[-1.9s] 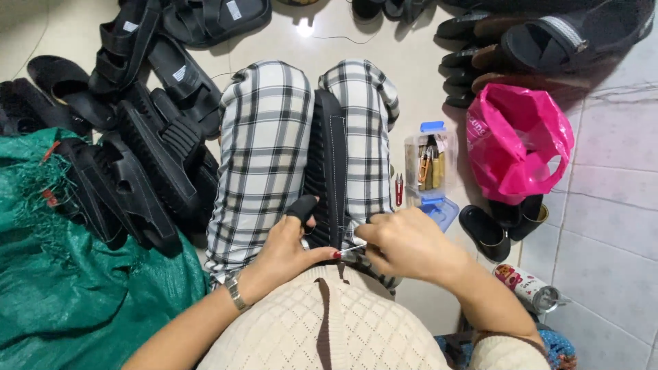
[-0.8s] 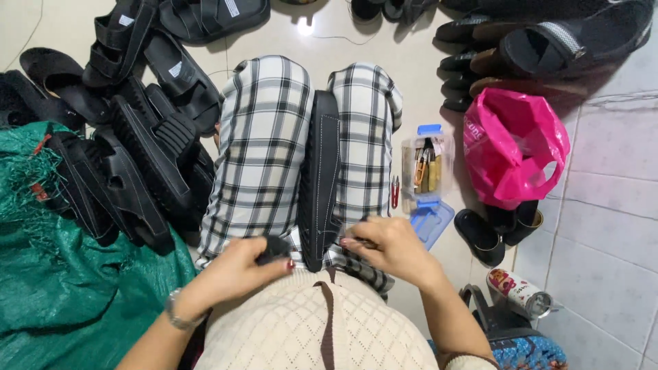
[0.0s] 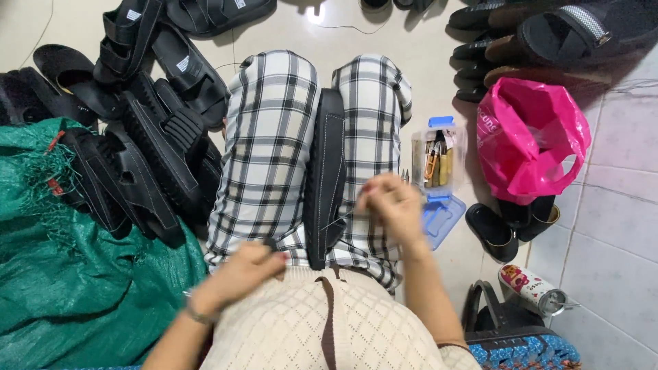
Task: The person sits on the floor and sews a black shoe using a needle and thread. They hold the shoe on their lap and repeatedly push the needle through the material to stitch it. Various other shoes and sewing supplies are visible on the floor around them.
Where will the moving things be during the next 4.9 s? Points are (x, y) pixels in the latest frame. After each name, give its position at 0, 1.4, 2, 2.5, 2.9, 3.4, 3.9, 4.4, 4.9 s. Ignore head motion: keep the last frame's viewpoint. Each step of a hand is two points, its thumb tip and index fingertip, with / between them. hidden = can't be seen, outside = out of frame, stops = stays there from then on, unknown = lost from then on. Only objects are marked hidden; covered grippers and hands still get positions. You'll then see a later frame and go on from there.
wooden-handled stitching awl: (382, 197) (347, 227) (337, 225) (332, 240) (333, 230) (349, 246) (397, 250) (374, 237) (360, 237)
thin sewing thread: (335, 223) hidden hidden (293, 253) (310, 231) (309, 234) (334, 229) (338, 230) (324, 221)
left hand: (288, 259)/(260, 279) (316, 256)/(311, 180) (311, 258)/(309, 180) (290, 272)/(289, 256) (302, 238)/(301, 227) (330, 261)/(303, 208) (316, 254)/(300, 201) (334, 256)/(300, 219) (281, 227)/(278, 205)
right hand: (367, 188)/(365, 186) (365, 243)/(335, 219) (334, 233)/(323, 223) (338, 237)/(301, 211) (334, 236)/(314, 209) (362, 258)/(338, 224) (385, 261)/(369, 228) (357, 252)/(361, 252) (371, 237)/(364, 234)

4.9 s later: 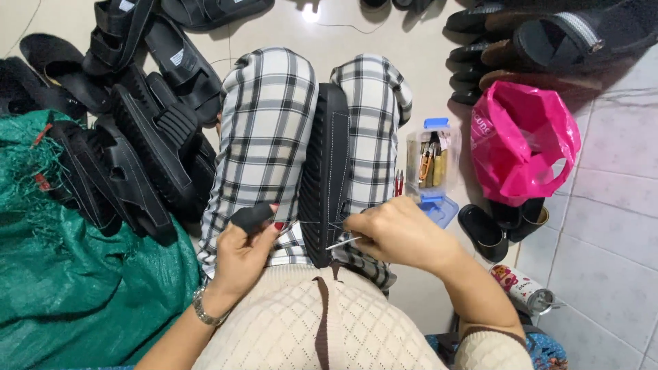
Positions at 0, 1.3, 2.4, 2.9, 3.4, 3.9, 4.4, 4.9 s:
wooden-handled stitching awl: (356, 238) (372, 204) (369, 199) (349, 199) (404, 206) (348, 229) (346, 226) (342, 230)
thin sewing thread: (321, 223) (341, 217) hidden hidden (332, 223) (325, 225) (317, 227) (314, 225)
left hand: (278, 229)/(276, 207) (278, 256)/(290, 257) (312, 236)/(280, 254) (324, 253)/(283, 252) (293, 273)/(277, 265) (302, 264)/(298, 177) (307, 259)/(307, 177) (312, 257)/(312, 181)
right hand: (366, 238)/(360, 236) (351, 203)/(349, 210) (346, 192)/(344, 201) (324, 185)/(323, 192) (384, 211)/(380, 208) (355, 238)/(330, 217) (352, 235)/(326, 216) (348, 239)/(326, 222)

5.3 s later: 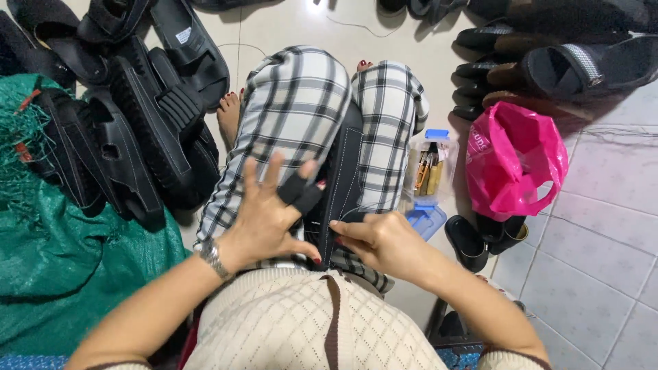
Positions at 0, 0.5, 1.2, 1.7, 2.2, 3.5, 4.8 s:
wooden-handled stitching awl: (344, 232) (341, 222) (345, 223) (424, 249) (360, 231) (338, 222) (379, 226)
thin sewing thread: (321, 222) (317, 220) (318, 218) hidden hidden (316, 221) (335, 225)
left hand: (319, 259)/(323, 183) (306, 233)/(305, 220) (309, 224)/(305, 216) (328, 245)/(312, 199) (305, 258)/(314, 178) (303, 239)/(312, 230) (333, 251)/(315, 180)
right hand: (345, 236)/(333, 227) (353, 232)/(353, 230) (350, 229)/(341, 213) (422, 253)/(418, 217) (371, 239)/(343, 220) (348, 230)/(348, 227) (351, 235)/(353, 237)

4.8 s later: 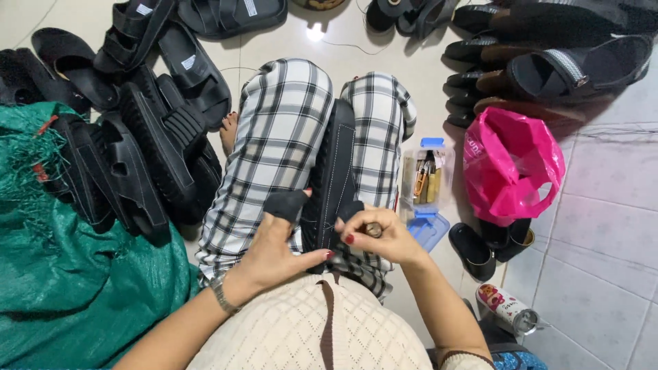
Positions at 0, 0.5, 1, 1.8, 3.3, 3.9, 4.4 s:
wooden-handled stitching awl: (371, 229) (346, 238) (500, 202) (373, 201) (346, 226) (342, 226) (340, 228)
thin sewing thread: (329, 229) (318, 222) hidden hidden (312, 228) hidden hidden
left hand: (328, 255)/(309, 187) (300, 232)/(300, 212) (184, 202)/(179, 196) (307, 252)/(278, 270) (308, 260)/(313, 182) (315, 263)/(319, 179) (314, 262)/(319, 185)
right hand: (344, 238)/(346, 240) (359, 222)/(349, 217) (486, 201)/(492, 179) (345, 187)/(344, 193) (355, 236)/(331, 215) (348, 238)/(328, 212) (339, 232)/(326, 220)

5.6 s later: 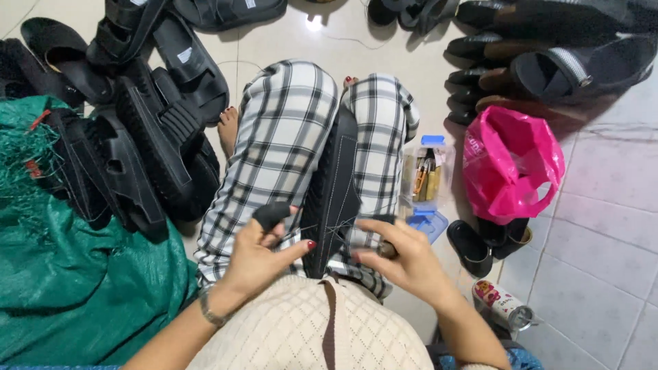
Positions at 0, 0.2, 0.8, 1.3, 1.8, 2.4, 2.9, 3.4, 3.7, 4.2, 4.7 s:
wooden-handled stitching awl: (382, 248) (373, 235) (359, 238) (383, 238) (391, 210) (404, 218) (361, 223) (356, 227) (347, 222) (343, 220) (352, 234)
thin sewing thread: (327, 229) (331, 229) (333, 222) (344, 226) (352, 217) hidden hidden hidden hidden (318, 219) (319, 227)
left hand: (311, 247)/(293, 207) (323, 262)/(306, 205) (307, 230)/(309, 211) (302, 237)/(306, 216) (324, 248)/(285, 256) (136, 200)/(119, 194) (315, 255)/(323, 172) (317, 254)/(328, 179) (316, 250)/(323, 179) (302, 244)/(312, 235) (335, 251)/(300, 244)
right hand: (358, 254)/(358, 221) (349, 240)/(347, 240) (365, 224)/(358, 213) (360, 245)/(364, 198) (368, 206)/(366, 211) (401, 222)/(384, 196) (367, 232)/(345, 210) (364, 233)/(338, 217) (349, 226)/(333, 215) (356, 230)/(360, 227) (367, 236)/(335, 218)

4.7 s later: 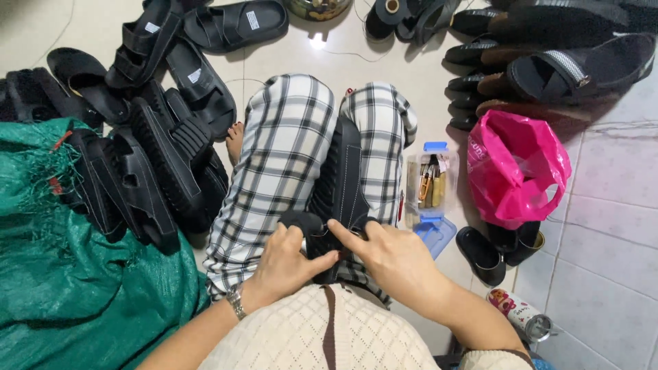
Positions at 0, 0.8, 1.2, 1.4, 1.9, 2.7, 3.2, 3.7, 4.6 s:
wooden-handled stitching awl: (352, 238) (390, 235) (368, 231) (403, 223) (393, 223) (356, 234) (480, 203) (388, 223) (348, 170)
thin sewing thread: (320, 232) (341, 226) (347, 218) (345, 222) (345, 226) (332, 222) (361, 218) (392, 214) hidden
left hand: (336, 256)/(301, 249) (309, 220)/(299, 211) (317, 239)/(306, 207) (309, 233)/(304, 209) (340, 258)/(309, 230) (313, 235)/(309, 213) (231, 204)/(218, 204) (316, 239)/(307, 226) (128, 245)/(130, 237)
right hand: (366, 240)/(335, 223) (367, 243)/(368, 225) (362, 230)/(360, 218) (388, 219)/(386, 196) (368, 237)/(365, 232) (369, 223)/(362, 219) (469, 201)/(473, 178) (369, 218)/(363, 227) (327, 164)/(374, 110)

